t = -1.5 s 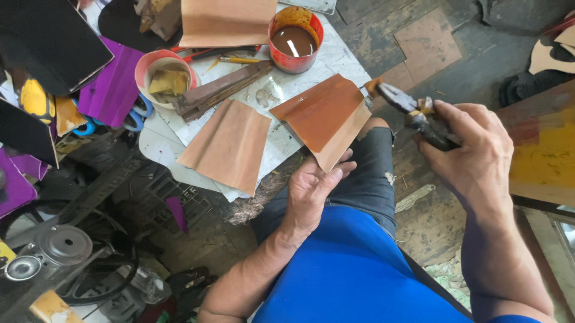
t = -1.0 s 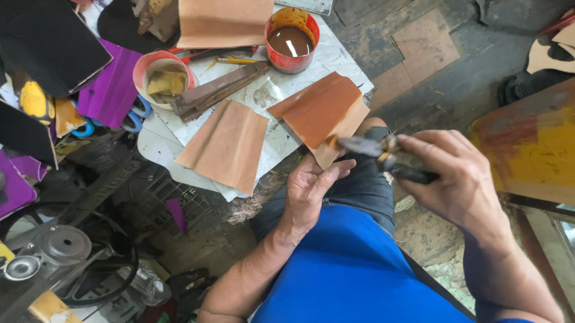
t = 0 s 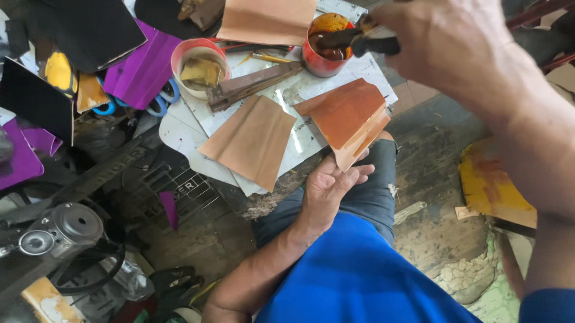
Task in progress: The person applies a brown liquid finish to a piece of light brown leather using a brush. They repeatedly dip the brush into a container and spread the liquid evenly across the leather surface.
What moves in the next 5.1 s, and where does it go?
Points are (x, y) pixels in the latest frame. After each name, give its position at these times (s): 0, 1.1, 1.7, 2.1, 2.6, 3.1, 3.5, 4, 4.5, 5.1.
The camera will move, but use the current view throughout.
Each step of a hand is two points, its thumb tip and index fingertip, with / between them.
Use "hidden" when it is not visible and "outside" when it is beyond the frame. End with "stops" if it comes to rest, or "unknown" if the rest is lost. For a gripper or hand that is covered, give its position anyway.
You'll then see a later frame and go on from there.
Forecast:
pliers gripping a small dye sponge: (358, 39) (392, 155) (434, 135) (408, 155) (404, 145) (410, 131) (403, 140) (400, 136) (429, 128) (402, 152)
right hand: (404, 40)/(394, 21) (396, 170)/(404, 142) (430, 156)/(450, 126) (416, 175)/(425, 138) (427, 160)/(415, 122) (429, 140)/(416, 111) (431, 155)/(411, 117) (421, 147)/(412, 112) (438, 144)/(446, 111) (427, 163)/(412, 125)

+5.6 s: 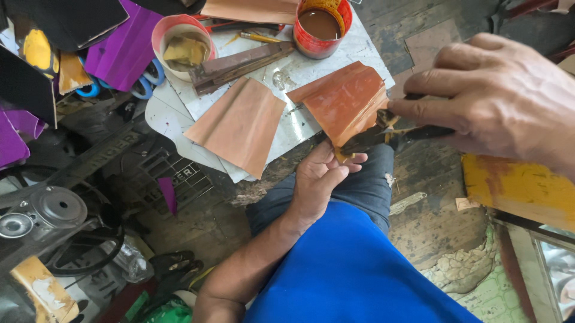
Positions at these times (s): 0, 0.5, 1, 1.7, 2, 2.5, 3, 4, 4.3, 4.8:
pliers gripping a small dye sponge: (391, 132) (402, 137) (402, 143) (425, 118) (457, 99) (434, 114) (427, 125) (404, 149) (403, 157) (403, 161)
left hand: (346, 166)/(354, 144) (324, 145)/(351, 142) (329, 141)/(337, 140) (328, 146)/(336, 143) (327, 147)/(334, 146) (329, 148)/(335, 149) (329, 149)/(336, 149) (328, 148)/(336, 149) (325, 145)/(335, 147) (325, 145)/(333, 149)
right hand: (431, 148)/(388, 99) (439, 161)/(407, 112) (435, 157)/(414, 118) (440, 139)/(431, 102) (468, 117)/(471, 85) (449, 129)/(447, 99) (438, 147)/(436, 111) (422, 172)/(417, 129) (422, 175)/(418, 136) (420, 177)/(416, 140)

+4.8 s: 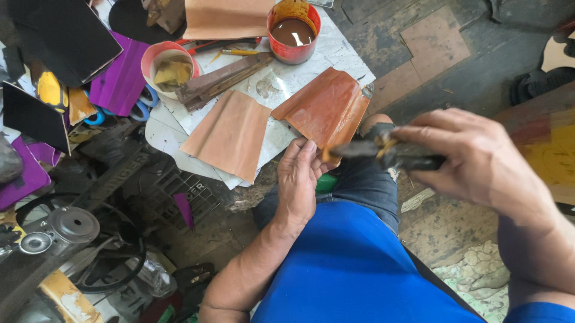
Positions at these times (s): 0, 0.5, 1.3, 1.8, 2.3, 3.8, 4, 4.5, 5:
pliers gripping a small dye sponge: (385, 151) (413, 120) (392, 135) (384, 147) (385, 149) (397, 117) (420, 90) (412, 95) (396, 121)
right hand: (403, 164)/(394, 128) (428, 140)/(423, 103) (418, 151)/(400, 117) (404, 156)/(392, 123) (410, 167)/(392, 131) (417, 131)/(404, 100) (438, 111)/(432, 73) (428, 107)/(423, 77) (412, 143)/(403, 107)

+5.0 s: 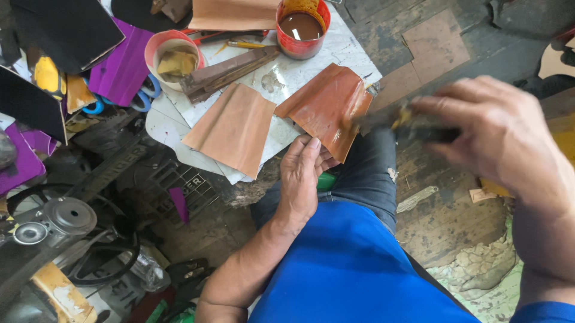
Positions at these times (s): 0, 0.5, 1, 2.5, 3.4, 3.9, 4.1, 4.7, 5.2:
pliers gripping a small dye sponge: (404, 121) (402, 121) (410, 109) (416, 104) (390, 151) (397, 139) (385, 153) (431, 94) (408, 114)
right hand: (419, 143)/(412, 107) (414, 140)/(413, 103) (423, 127)/(423, 91) (437, 115)/(433, 86) (416, 164)/(404, 127) (424, 161)/(407, 117) (411, 165)/(396, 131) (446, 114)/(445, 76) (425, 132)/(416, 97)

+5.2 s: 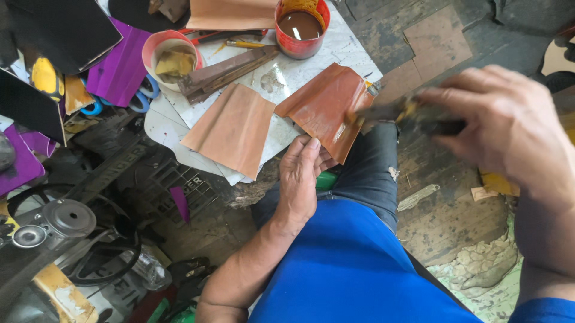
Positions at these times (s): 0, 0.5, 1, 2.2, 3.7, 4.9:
pliers gripping a small dye sponge: (409, 113) (416, 118) (406, 102) (378, 37) (358, 120) (374, 133)
left hand: (314, 142)/(326, 142) (307, 129)/(317, 135) (325, 166)/(311, 144) (283, 186)/(278, 187) (285, 184)/(282, 184) (290, 182)/(287, 181)
right hand: (425, 132)/(417, 96) (415, 139)/(432, 99) (400, 129)/(423, 91) (379, 66)/(389, 7) (364, 138)/(372, 103) (380, 146)/(392, 116)

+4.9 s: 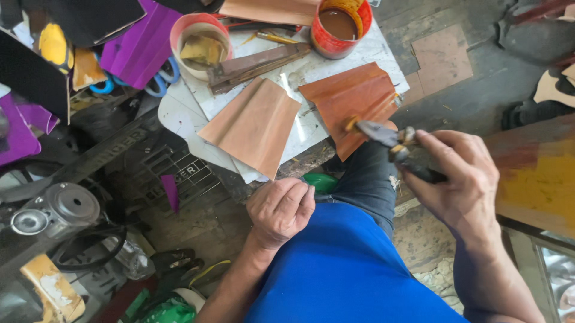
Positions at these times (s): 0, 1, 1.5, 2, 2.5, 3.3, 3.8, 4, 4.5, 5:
pliers gripping a small dye sponge: (399, 147) (437, 110) (422, 110) (399, 115) (422, 19) (423, 146) (391, 158) (389, 160) (392, 137) (372, 130)
right hand: (403, 161)/(420, 133) (435, 132)/(459, 102) (424, 132)/(444, 99) (400, 133)/(421, 102) (429, 37)/(443, 1) (418, 159)/(437, 129) (390, 172)/(410, 145) (392, 175)/(409, 147) (395, 154)/(415, 124) (380, 142)/(397, 108)

